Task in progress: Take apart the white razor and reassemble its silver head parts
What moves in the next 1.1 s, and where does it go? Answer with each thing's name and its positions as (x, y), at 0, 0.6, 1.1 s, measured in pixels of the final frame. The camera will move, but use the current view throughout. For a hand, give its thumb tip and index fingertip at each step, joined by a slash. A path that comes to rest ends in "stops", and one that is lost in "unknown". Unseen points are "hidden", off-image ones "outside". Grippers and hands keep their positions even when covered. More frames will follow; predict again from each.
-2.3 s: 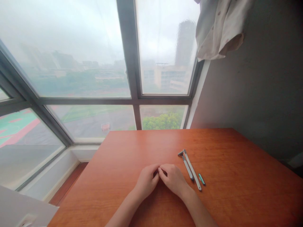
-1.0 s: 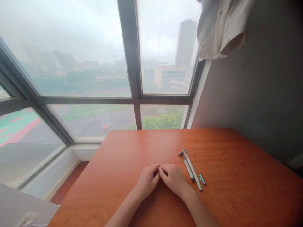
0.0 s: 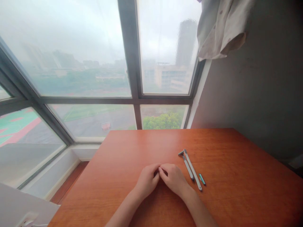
right hand: (161, 168)/(161, 176) (161, 168)/(162, 176) (196, 165)/(196, 168)

